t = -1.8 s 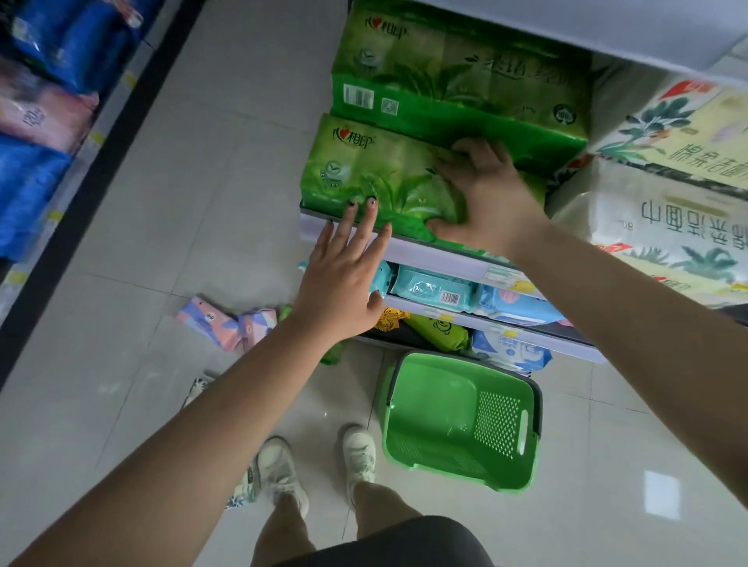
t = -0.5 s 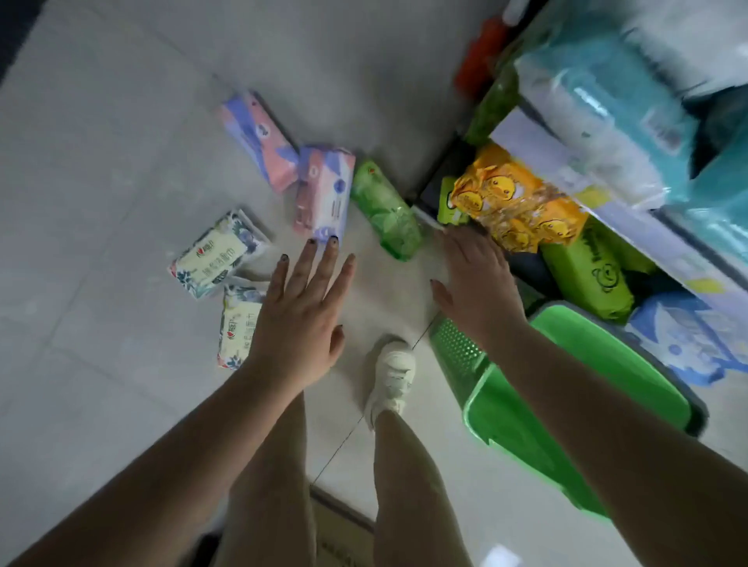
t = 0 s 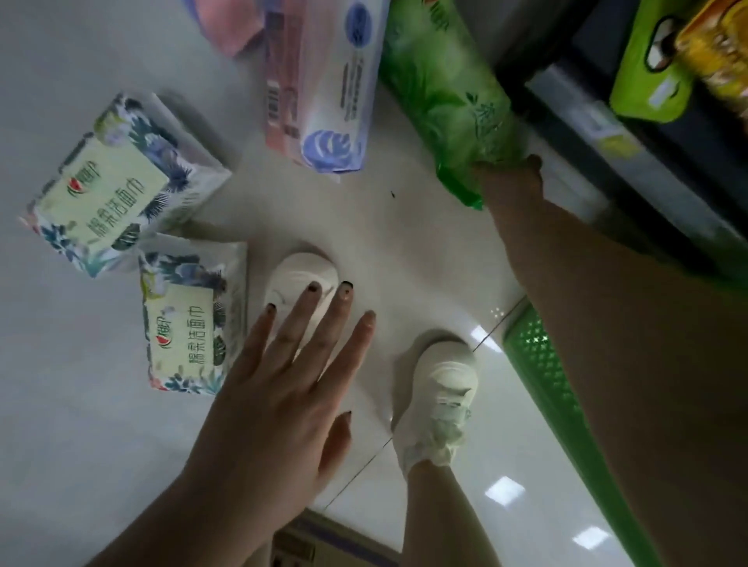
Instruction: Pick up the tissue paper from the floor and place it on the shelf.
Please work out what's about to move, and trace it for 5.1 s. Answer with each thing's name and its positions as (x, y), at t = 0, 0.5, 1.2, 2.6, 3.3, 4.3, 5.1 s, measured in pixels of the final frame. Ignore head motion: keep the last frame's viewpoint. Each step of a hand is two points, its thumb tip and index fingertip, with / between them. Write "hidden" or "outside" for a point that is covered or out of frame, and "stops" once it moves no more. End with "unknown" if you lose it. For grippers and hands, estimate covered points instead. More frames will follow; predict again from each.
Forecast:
green tissue pack: (468, 98) (469, 82) hidden hidden hidden hidden hidden
left hand: (345, 406)/(363, 309) (334, 334)/(341, 219) outside/(286, 294) unknown

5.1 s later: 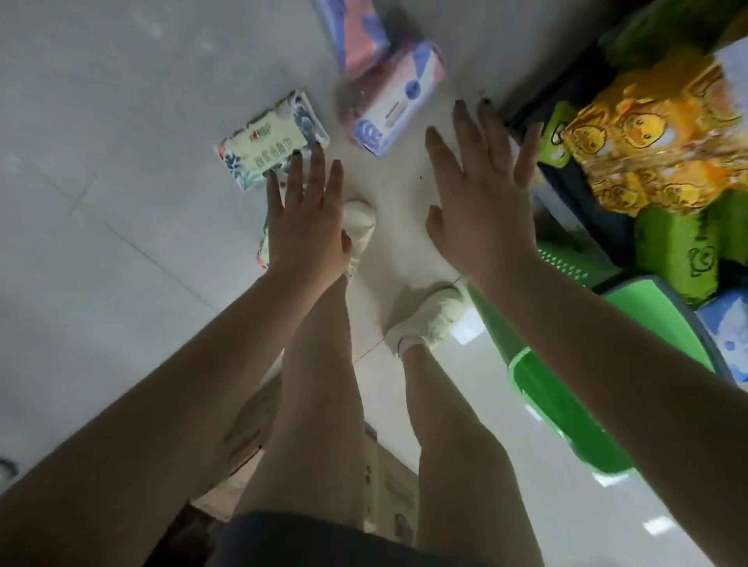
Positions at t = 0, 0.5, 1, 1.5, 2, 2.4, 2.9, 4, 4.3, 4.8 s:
white and cream leaf-print tissue pack: (264, 248) (264, 248) (319, 204) (333, 187) (384, 168) (393, 175) (609, 117) hidden hidden hidden
left hand: (339, 228)/(331, 156) (323, 215)/(290, 178) (322, 211)/(265, 177) (326, 213)/(288, 169) (374, 194)/(331, 143) (378, 202)/(336, 148) (427, 220)/(360, 130) unknown
right hand: (444, 205)/(440, 130) (414, 205)/(411, 158) (409, 201)/(409, 162) (411, 212)/(410, 173) (388, 169)/(410, 156) (404, 161)/(406, 155) (456, 174)/(457, 178) unknown

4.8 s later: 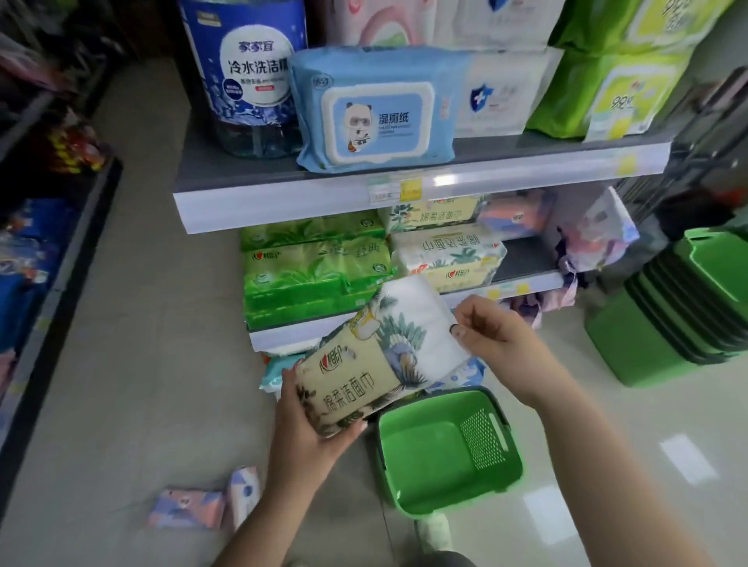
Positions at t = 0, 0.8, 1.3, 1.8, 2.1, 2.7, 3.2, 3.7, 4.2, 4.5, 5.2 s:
white and cream leaf-print tissue pack: (376, 354) (440, 274) (441, 260) (427, 260) (435, 256) (441, 260) (428, 262) (429, 260) (429, 257) (432, 251) (455, 224)
left hand: (367, 424)/(314, 362) (461, 304)/(422, 249) (468, 265)/(445, 229) (459, 257)/(434, 235) (466, 251)/(414, 228) (458, 249)/(428, 235) (440, 256)/(408, 242) (441, 257)/(394, 240) (440, 260)/(400, 241) (439, 262)/(410, 242) (424, 331)/(368, 302)
right hand: (448, 329)/(461, 335) (546, 256)/(556, 255) (539, 235)/(535, 233) (521, 230)/(518, 226) (533, 219)/(520, 227) (518, 251)/(510, 239) (494, 250)/(494, 229) (495, 249)/(491, 230) (493, 252)/(485, 235) (494, 250)/(490, 232) (423, 332)/(448, 268)

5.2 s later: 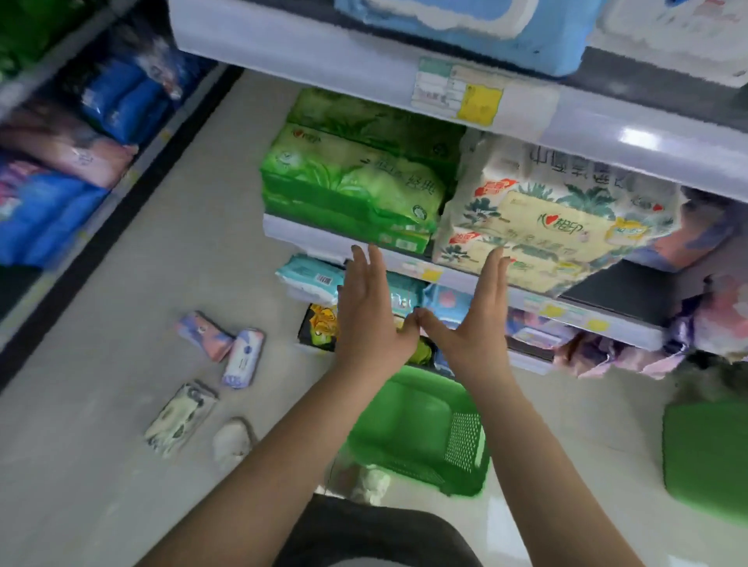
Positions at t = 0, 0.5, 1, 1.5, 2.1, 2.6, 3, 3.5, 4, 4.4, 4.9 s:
white and cream leaf-print tissue pack: (181, 417) (181, 417) (181, 417) (181, 417) (175, 403) (179, 344) (185, 323) (203, 302) (291, 279) (357, 269) (448, 270)
left hand: (417, 305)/(369, 239) (192, 364)/(151, 325) (146, 400)/(121, 377) (188, 410)/(163, 390) (190, 410)/(164, 391) (205, 354)/(170, 338) (220, 345)/(184, 303) (241, 337)/(213, 267) (316, 346)/(309, 236) (372, 342)/(376, 227) (390, 314)/(350, 205)
right hand: (413, 305)/(492, 247) (190, 341)/(226, 276) (191, 357)/(213, 320) (220, 366)/(233, 337) (226, 381)/(237, 351) (184, 332)/(206, 296) (187, 316)/(228, 266) (214, 297)/(276, 229) (312, 277)/(397, 213) (387, 276)/(479, 212) (509, 286)/(599, 216)

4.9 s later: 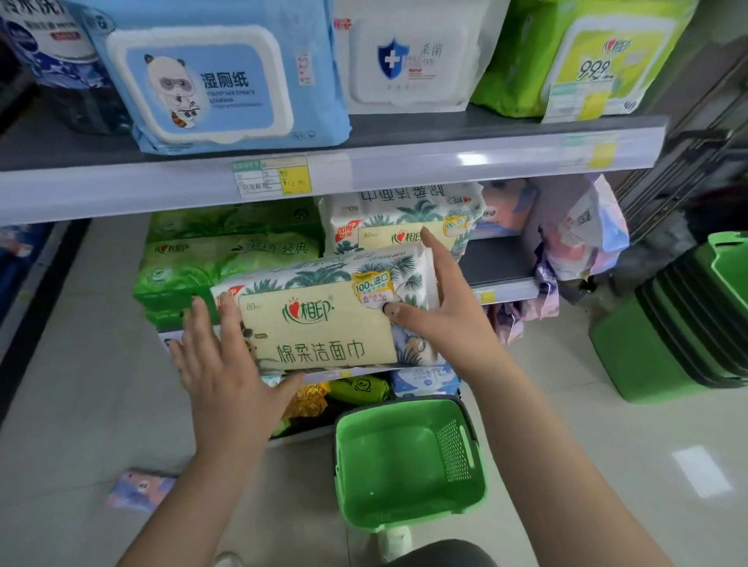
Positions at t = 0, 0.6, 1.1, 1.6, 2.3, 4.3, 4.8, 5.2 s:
white and cream leaf-print tissue pack: (327, 313) (317, 325) (194, 263) (170, 304) (215, 508) hidden hidden (272, 505)
pink, white and purple tissue pack: (185, 474) (185, 474) (185, 474) (185, 474) (185, 474) (174, 455) (251, 423) (332, 388)
left hand: (307, 371)/(225, 295) (287, 380)/(200, 313) (177, 321)/(82, 248) (162, 375)/(72, 313) (230, 548)/(169, 536) (129, 566)/(136, 557) unknown
right hand: (376, 305)/(417, 225) (358, 314)/(376, 236) (241, 253)/(260, 209) (231, 300)/(233, 253) (250, 502)/(234, 464) (224, 401)/(219, 401) unknown

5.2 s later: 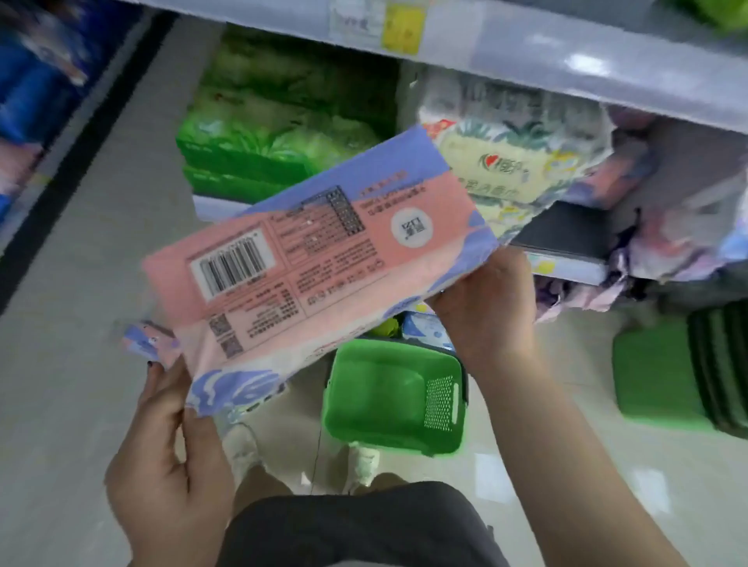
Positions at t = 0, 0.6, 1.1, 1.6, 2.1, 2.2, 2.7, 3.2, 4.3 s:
pink, white and purple tissue pack: (356, 306) (596, 286) (666, 232) (677, 171) (634, 157) (631, 157) (620, 146) (613, 148) (600, 175)

